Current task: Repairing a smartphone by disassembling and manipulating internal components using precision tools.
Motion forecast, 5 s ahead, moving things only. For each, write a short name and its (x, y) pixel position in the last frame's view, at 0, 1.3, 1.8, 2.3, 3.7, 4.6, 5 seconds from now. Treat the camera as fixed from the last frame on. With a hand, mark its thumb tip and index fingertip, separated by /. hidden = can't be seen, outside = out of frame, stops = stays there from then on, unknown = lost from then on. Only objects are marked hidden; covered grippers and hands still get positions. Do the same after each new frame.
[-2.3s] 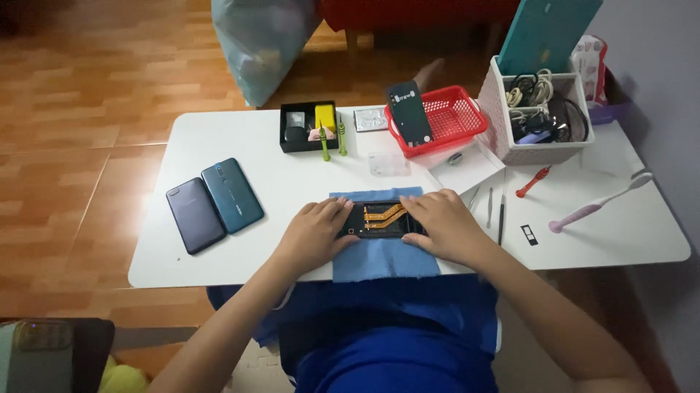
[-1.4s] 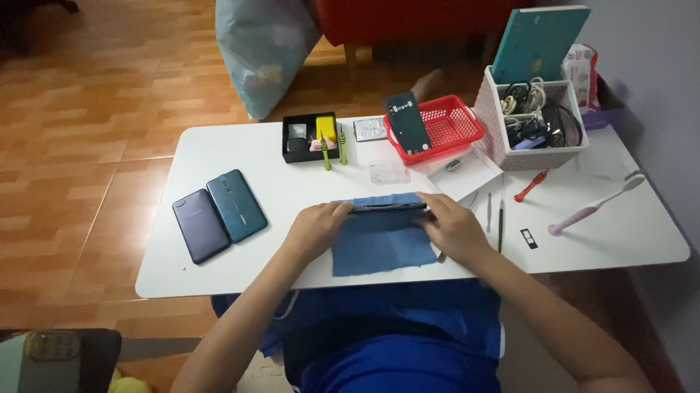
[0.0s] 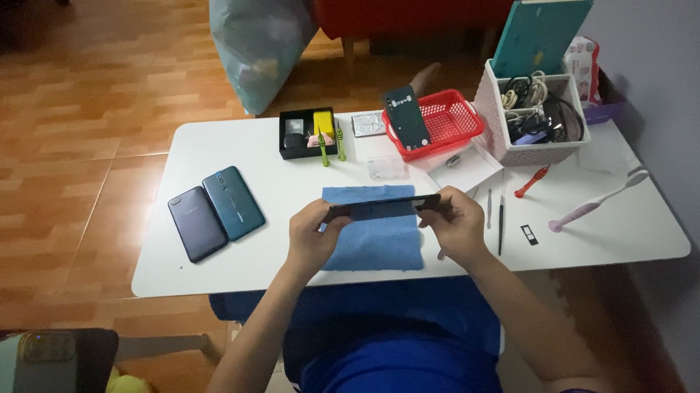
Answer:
opened black smartphone with orange flex cables: (383, 207) (381, 214) (377, 220) (369, 229) (379, 236) stops
red precision screwdriver: (533, 181) (533, 181) (533, 181) (533, 181) (533, 181) (538, 172) (440, 163)
left hand: (349, 215)/(349, 215) (357, 219)/(346, 208) (343, 227)/(345, 227) (335, 254)/(332, 217) (377, 194)/(385, 169) (365, 171)/(374, 169) (366, 170)/(374, 165)
right hand: (419, 210)/(425, 212) (413, 218)/(420, 221) (416, 225)/(410, 224) (408, 242)/(401, 230) (486, 240)/(480, 227) (530, 173)/(534, 176) (436, 177)/(427, 151)

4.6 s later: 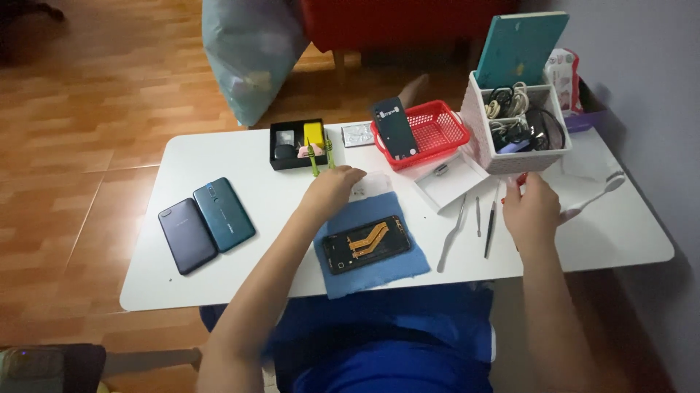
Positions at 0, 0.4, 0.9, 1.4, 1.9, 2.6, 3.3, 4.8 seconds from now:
red precision screwdriver: (522, 179) (421, 172) (389, 162) (377, 166) (378, 166) (388, 160) (388, 159) (393, 158)
left hand: (354, 180)/(363, 177) (355, 179)/(362, 174) (354, 179)/(361, 173) (354, 179)/(361, 174) (353, 180)/(360, 174) (360, 189)/(363, 180) (366, 189)/(364, 187) (367, 184)/(365, 179)
right hand: (515, 180)/(519, 183) (420, 185)/(411, 159) (380, 153)/(361, 165) (360, 166)/(364, 182) (361, 168)/(365, 182) (385, 147)/(373, 170) (383, 148)/(371, 171) (392, 147)/(375, 167)

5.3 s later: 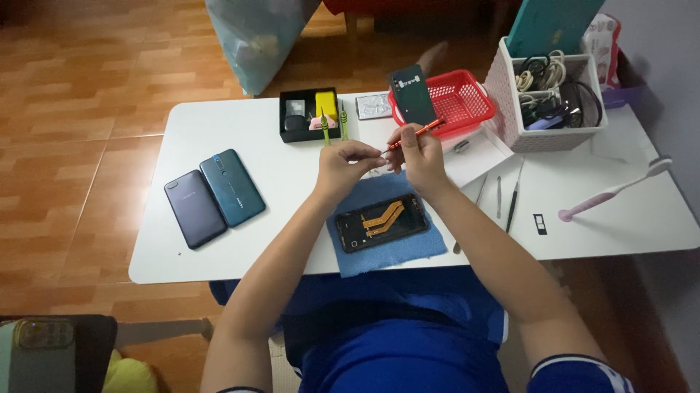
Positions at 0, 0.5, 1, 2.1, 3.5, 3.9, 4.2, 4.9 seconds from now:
red precision screwdriver: (415, 133) (415, 135) (412, 138) (406, 145) (424, 160) (422, 162) stops
left hand: (384, 161)/(379, 153) (383, 160)/(379, 152) (383, 159)/(378, 152) (383, 161)/(379, 144) (392, 208)/(390, 192) stops
right hand: (407, 125)/(389, 145) (408, 126)/(389, 145) (399, 134)/(385, 146) (383, 142)/(371, 136) (410, 158)/(410, 180) stops

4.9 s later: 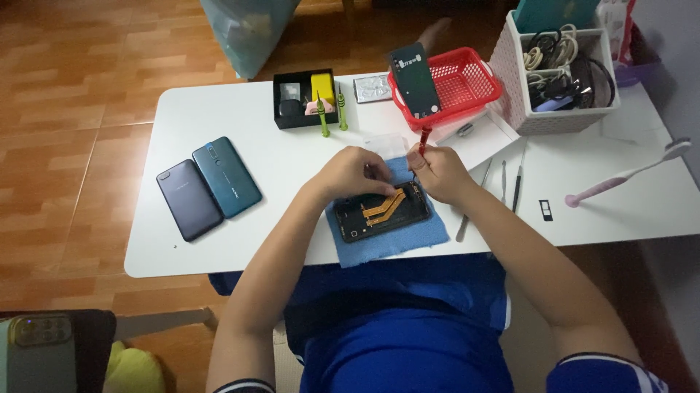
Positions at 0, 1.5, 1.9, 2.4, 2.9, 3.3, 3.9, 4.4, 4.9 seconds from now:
left hand: (393, 192)/(389, 178) (426, 174)/(422, 162) (428, 176)/(419, 164) (424, 180)/(420, 163) (424, 179)/(422, 164) (427, 180)/(419, 163) (429, 182)/(428, 162) stops
right hand: (409, 147)/(411, 170) (417, 149)/(418, 137) stops

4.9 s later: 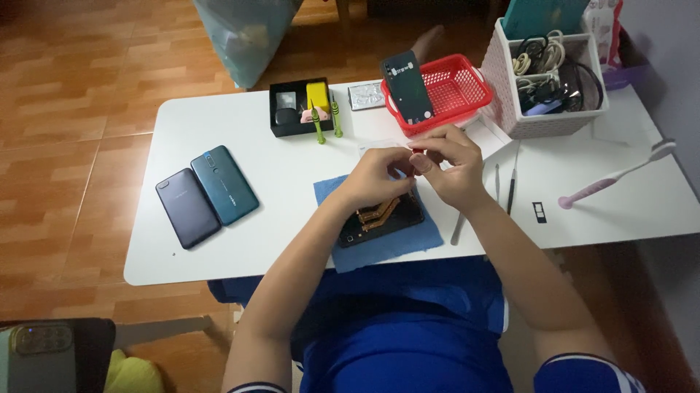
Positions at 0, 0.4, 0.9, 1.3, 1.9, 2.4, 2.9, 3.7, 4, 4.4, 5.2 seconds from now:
red precision screwdriver: (417, 157) (416, 157) (417, 158) (415, 159) (415, 159) (415, 160) (415, 160) (415, 160) (415, 157) (421, 151) (401, 159)
left hand: (418, 183)/(420, 168) (422, 182)/(419, 165) (421, 182)/(422, 162) (422, 183)/(422, 162) (424, 183)/(425, 161) (427, 184)/(425, 160) (425, 186)/(422, 151) (424, 186)/(420, 168) (421, 184)/(422, 170) (379, 185)/(371, 175) (373, 181)/(362, 175)
right hand: (411, 152)/(409, 144) (409, 153)/(409, 144) (409, 154)/(409, 145) (408, 155)/(409, 145) (410, 153)/(410, 145) (407, 155)/(406, 144) (407, 154)/(406, 143) (408, 153)/(406, 143) (405, 153)/(406, 147) (412, 146)/(415, 147) (398, 159)/(398, 157)

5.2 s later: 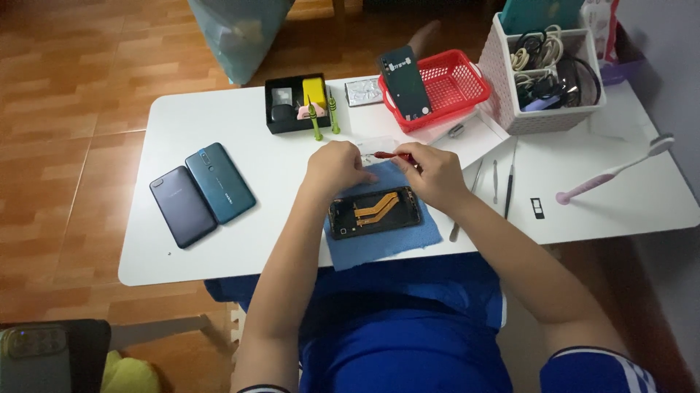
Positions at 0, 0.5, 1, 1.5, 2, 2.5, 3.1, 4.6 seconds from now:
red precision screwdriver: (398, 156) (395, 164) (399, 160) (402, 161) (413, 152) (414, 151) (413, 152) (427, 168)
left hand: (370, 178)/(358, 172) (371, 178)/(357, 173) (372, 179)/(359, 173) (368, 176)/(357, 171) (378, 167)/(377, 147) (376, 163)/(377, 157) (376, 158)/(376, 153) (393, 198)/(386, 183)
right hand: (394, 156)/(395, 154) (390, 163)/(390, 163) (395, 161)/(397, 158) (395, 159)/(401, 159) (415, 145)/(418, 150) (419, 142)/(421, 149) (415, 145)/(418, 150) (420, 148)/(423, 166)

